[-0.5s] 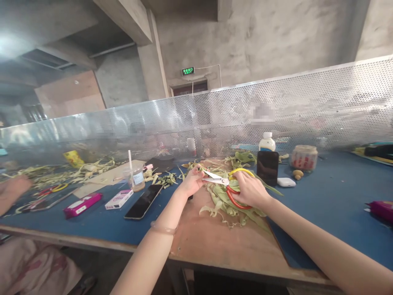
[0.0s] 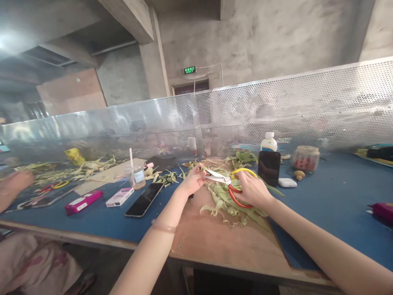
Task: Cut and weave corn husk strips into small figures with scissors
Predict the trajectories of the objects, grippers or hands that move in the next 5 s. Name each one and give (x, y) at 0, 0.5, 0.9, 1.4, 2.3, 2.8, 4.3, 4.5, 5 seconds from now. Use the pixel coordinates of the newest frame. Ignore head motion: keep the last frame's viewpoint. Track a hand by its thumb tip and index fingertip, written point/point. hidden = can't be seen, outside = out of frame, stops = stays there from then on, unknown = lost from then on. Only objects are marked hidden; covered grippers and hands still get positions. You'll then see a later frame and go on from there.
scissors with red and yellow handles: (232, 182) (232, 182) (238, 174) (234, 179) stops
right hand: (233, 188)/(235, 178) (233, 188)/(236, 178) (237, 180)/(242, 170) (235, 185)/(237, 175) stops

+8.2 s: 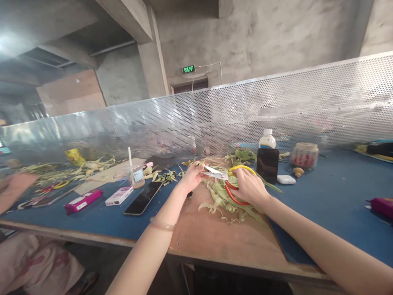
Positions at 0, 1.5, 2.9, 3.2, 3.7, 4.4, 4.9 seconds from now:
scissors with red and yellow handles: (229, 179) (234, 171) (231, 176) (231, 176) (230, 177) (230, 177) (237, 168)
right hand: (229, 184)/(233, 174) (234, 178)/(239, 167) (232, 182)/(235, 172) (231, 182)/(235, 173) (232, 183)/(235, 174) (232, 183)/(234, 174) (235, 176)/(242, 167)

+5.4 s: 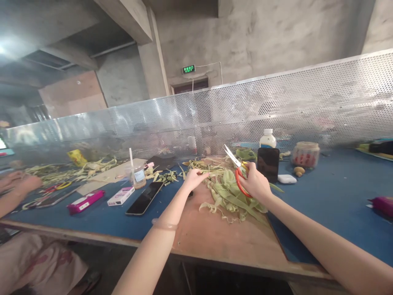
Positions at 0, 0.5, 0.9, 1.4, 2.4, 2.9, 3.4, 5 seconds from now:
scissors with red and yellow handles: (240, 167) (238, 167) (241, 178) (242, 180) (241, 184) stops
curled corn husk strip: (206, 206) (206, 206) (206, 206) (208, 198) (200, 152) (198, 176) (199, 186) (199, 186)
left hand: (209, 174)/(200, 180) (204, 183)/(200, 183) (216, 195)/(214, 193) (208, 198)/(208, 198) (201, 160)/(200, 161) (198, 172)/(196, 173) (187, 166)/(189, 166) (152, 195)/(154, 171)
right hand: (237, 173)/(245, 168) (238, 174)/(243, 168) (245, 182)/(246, 177) (243, 184)/(247, 181) (167, 275)/(179, 237) (187, 226)/(193, 207) unknown

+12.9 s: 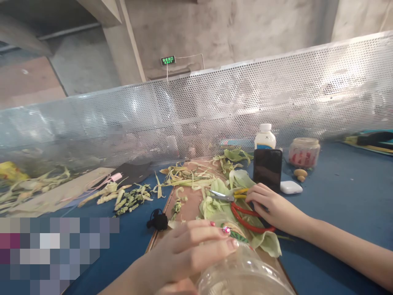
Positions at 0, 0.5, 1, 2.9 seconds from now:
clear plastic drink cup with straw: (239, 270) (239, 262) (239, 260) hidden
left hand: (204, 288)/(229, 245) (209, 277)/(227, 245) (195, 291)/(224, 253) unknown
right hand: (254, 202)/(247, 206) (254, 201)/(248, 207) (254, 202)/(248, 207) (252, 195)/(261, 201)

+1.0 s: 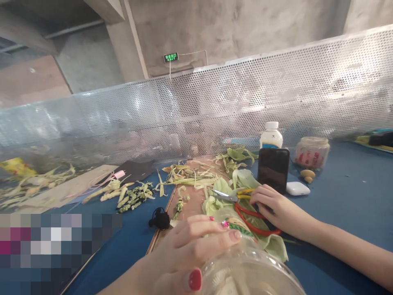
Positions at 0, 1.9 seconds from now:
right hand: (259, 203)/(252, 208) (257, 195)/(266, 202)

